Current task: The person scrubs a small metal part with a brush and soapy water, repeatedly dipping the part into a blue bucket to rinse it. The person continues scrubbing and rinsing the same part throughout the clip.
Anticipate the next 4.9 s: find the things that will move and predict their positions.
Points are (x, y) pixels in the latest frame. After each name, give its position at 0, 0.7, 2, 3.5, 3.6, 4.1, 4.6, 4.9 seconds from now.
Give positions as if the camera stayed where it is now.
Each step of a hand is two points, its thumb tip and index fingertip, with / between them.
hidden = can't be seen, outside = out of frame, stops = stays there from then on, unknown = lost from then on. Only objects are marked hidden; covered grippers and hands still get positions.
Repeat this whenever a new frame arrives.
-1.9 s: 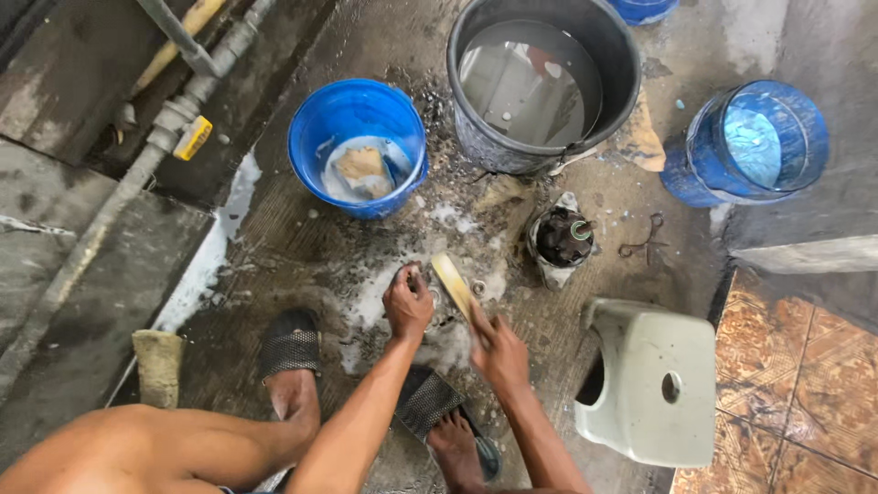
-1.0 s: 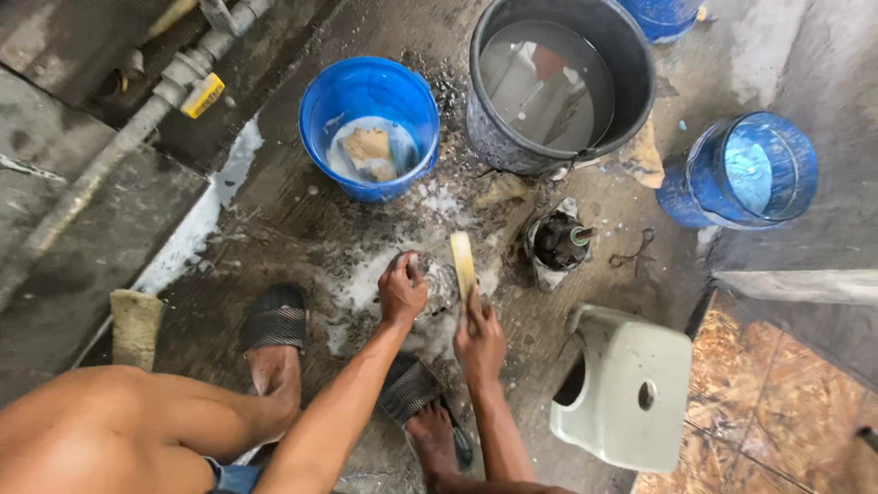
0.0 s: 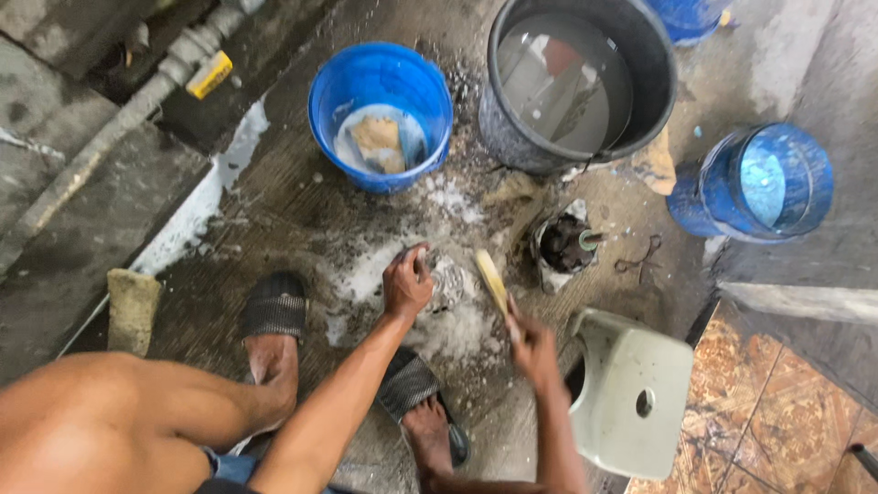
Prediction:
wooden scrub brush: (497, 288) (478, 283) (471, 279) (502, 319) (496, 309) (468, 278) (478, 302) (463, 254)
left hand: (419, 261)/(426, 252) (420, 261)/(425, 244) (420, 264)/(430, 254) (459, 241)/(437, 243) (443, 238)/(424, 245) (420, 243)/(412, 258) (431, 242)/(418, 252) (434, 242)/(423, 251)
right hand: (503, 330)/(503, 319) (483, 322)/(483, 294) (471, 324)/(481, 291) (491, 359)/(504, 338) (482, 354)/(497, 329) (479, 317)/(481, 294) (477, 339)/(480, 314) (462, 293)/(464, 273)

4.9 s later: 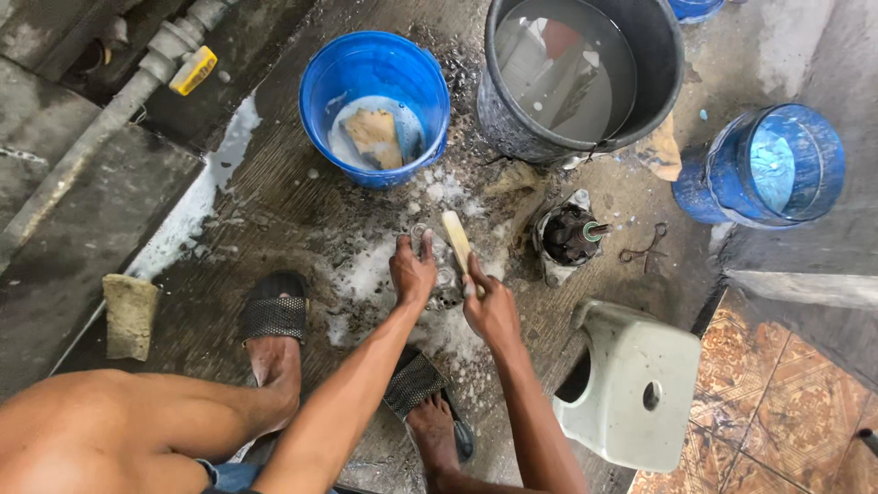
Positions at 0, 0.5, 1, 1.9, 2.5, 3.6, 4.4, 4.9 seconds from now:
wooden scrub brush: (461, 248) (521, 268) (404, 177) (441, 211) (479, 303) (462, 243) (474, 274) (473, 270)
blue bucket with soapy water and sponge: (375, 108) (375, 108) (409, 155) (401, 134) (359, 104) stops
left hand: (431, 235)/(420, 245) (347, 165)/(345, 171) (396, 209)/(356, 197) (391, 192)/(354, 184) (437, 239)/(406, 236) (433, 236)/(415, 241) (438, 235)/(410, 237) (438, 236)/(409, 234)
right hand: (461, 289)/(463, 268) (514, 312)/(529, 271) (404, 215)/(401, 197) (459, 219)/(445, 209) (485, 343)/(491, 317) (465, 279)/(467, 265) (478, 306)/(484, 283) (475, 298)/(479, 278)

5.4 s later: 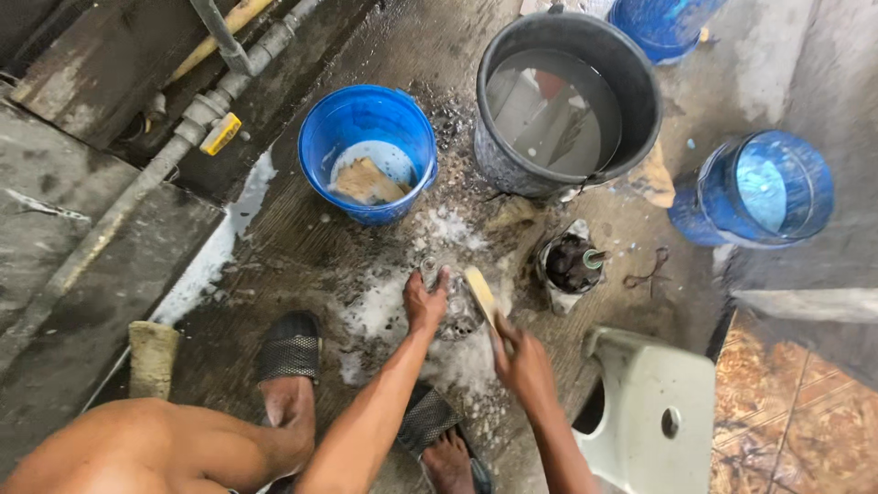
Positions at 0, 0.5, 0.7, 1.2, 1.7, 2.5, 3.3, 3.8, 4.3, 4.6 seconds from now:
wooden scrub brush: (486, 305) (482, 295) (475, 283) (541, 397) (523, 343) (485, 314) (479, 288) (490, 314) (494, 321) (561, 337)
left hand: (444, 268)/(422, 272) (446, 265)/(415, 268) (443, 265)/(418, 268) (474, 336)/(480, 280) (466, 329)/(450, 260) (486, 330)/(436, 271) (474, 334)/(442, 285) (476, 336)/(445, 287) (484, 345)/(449, 288) (375, 211)/(343, 218)
right hand: (493, 335)/(494, 311) (486, 323)/(491, 304) (482, 323)/(484, 296) (536, 428)/(547, 406) (515, 381)/(527, 357) (485, 353)/(499, 320) (471, 319)/(481, 298) (484, 354)/(494, 322) (491, 365)/(502, 334) (551, 376)/(564, 349)

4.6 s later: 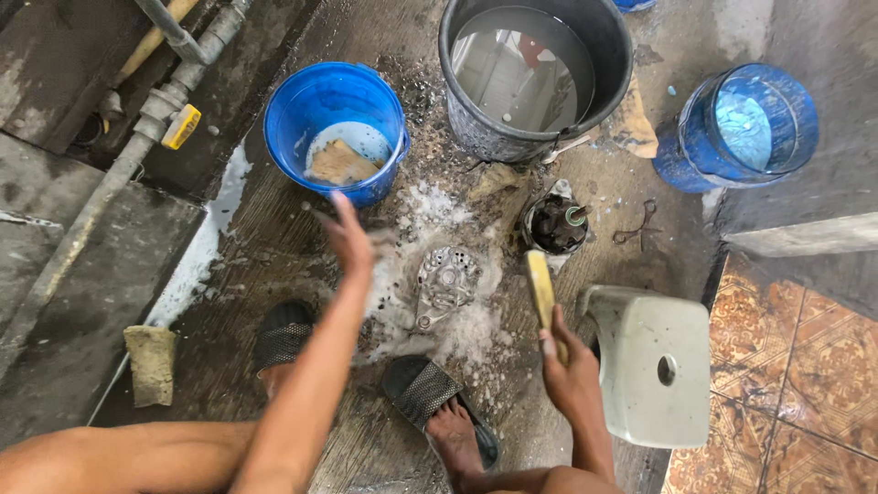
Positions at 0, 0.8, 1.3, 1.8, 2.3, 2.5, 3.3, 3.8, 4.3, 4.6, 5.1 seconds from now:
wooden scrub brush: (545, 299) (399, 202) (407, 226) (471, 276) (446, 294) (447, 286) (455, 299) (447, 270) (449, 254) (460, 291) (456, 259)
round silver metal housing: (446, 281) (446, 281) (446, 281) (446, 281) (451, 281) (451, 278) (440, 276) (429, 276) stops
blue bucket with soapy water and sponge: (336, 133) (394, 188) (394, 185) (322, 144) stops
left hand: (343, 194)/(316, 207) (383, 250)/(358, 231) (387, 249)/(359, 234) (334, 199)/(316, 207) (419, 275)/(425, 273) (420, 276)/(421, 267) (419, 278)/(419, 265) (417, 279)/(416, 263) stops
right hand: (538, 338)/(550, 311) (404, 239)/(414, 225) (407, 220)/(412, 232) (486, 309)/(481, 297) (457, 340)/(458, 303) (454, 330)/(455, 296) (466, 352)/(460, 317) (451, 316)/(451, 288) (455, 301)/(459, 267) (466, 339)/(469, 306) (457, 307)/(459, 275)

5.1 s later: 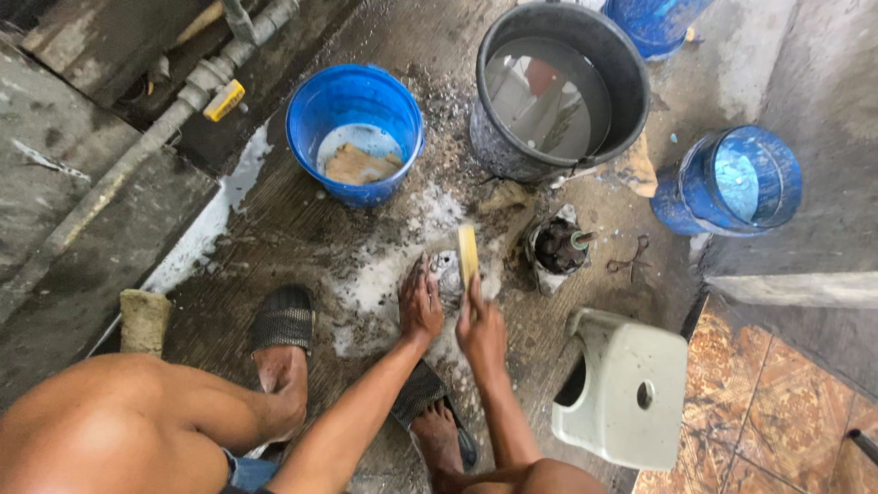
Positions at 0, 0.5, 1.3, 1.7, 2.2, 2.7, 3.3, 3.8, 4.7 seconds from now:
wooden scrub brush: (469, 265) (467, 272) (466, 281) (472, 345) (518, 361) (521, 363) (524, 350) (499, 289) (461, 299)
round silver metal housing: (444, 277) (444, 280) (445, 281) (448, 282) (448, 283) (451, 284) (453, 275) (421, 266) (423, 265)
left hand: (430, 278)/(426, 258) (432, 278)/(429, 259) (431, 280)/(424, 256) (445, 278)/(426, 252) (462, 280)/(437, 250) (435, 266)/(428, 265) (466, 274)/(415, 269) (398, 241)/(416, 273) (404, 237)/(396, 234)
right hand: (464, 311)/(470, 280) (465, 312)/(470, 284) (462, 319)/(473, 292) (471, 383)/(479, 360) (507, 395)/(521, 374) (510, 395)/(527, 375) (511, 381)/(518, 365) (466, 321)/(494, 307) (459, 324)/(468, 302)

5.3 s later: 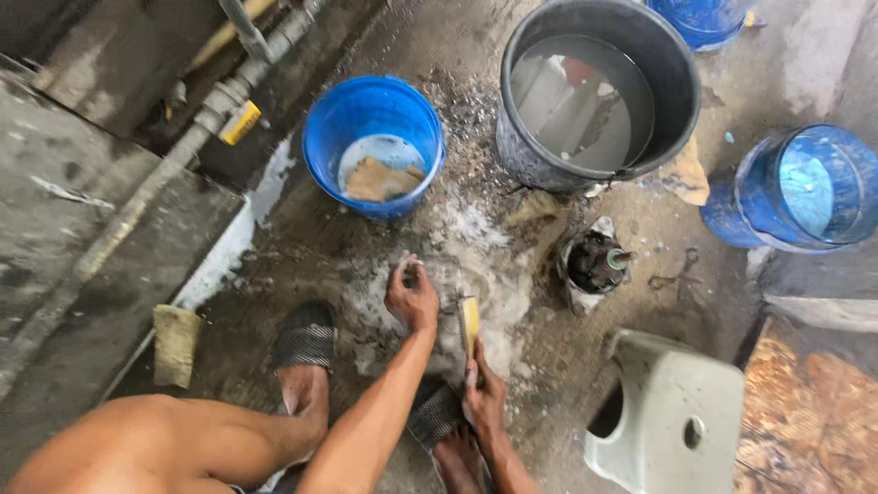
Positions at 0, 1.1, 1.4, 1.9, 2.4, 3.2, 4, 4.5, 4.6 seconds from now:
wooden scrub brush: (471, 332) (463, 255) (468, 298) (479, 328) (475, 254) (509, 210) (354, 166) (533, 276) (535, 312)
round silver metal housing: (438, 287) (439, 285) (437, 289) (433, 285) (436, 286) (460, 278) (461, 272) (479, 273) (478, 272)
left hand: (413, 264)/(414, 259) (414, 266)/(416, 260) (414, 268)/(415, 258) (415, 267)/(401, 260) (419, 265)/(408, 273) (480, 279)/(454, 274) (475, 274)/(466, 256) (489, 263)/(469, 247) (487, 258)/(468, 243)
right hand: (472, 359)/(479, 335) (466, 286)/(466, 268) (469, 321)/(468, 299) (489, 351)/(491, 328) (449, 287)/(468, 275) (500, 249)/(525, 214) (364, 175)/(368, 170) (542, 307)/(534, 313) (535, 344)/(537, 331)

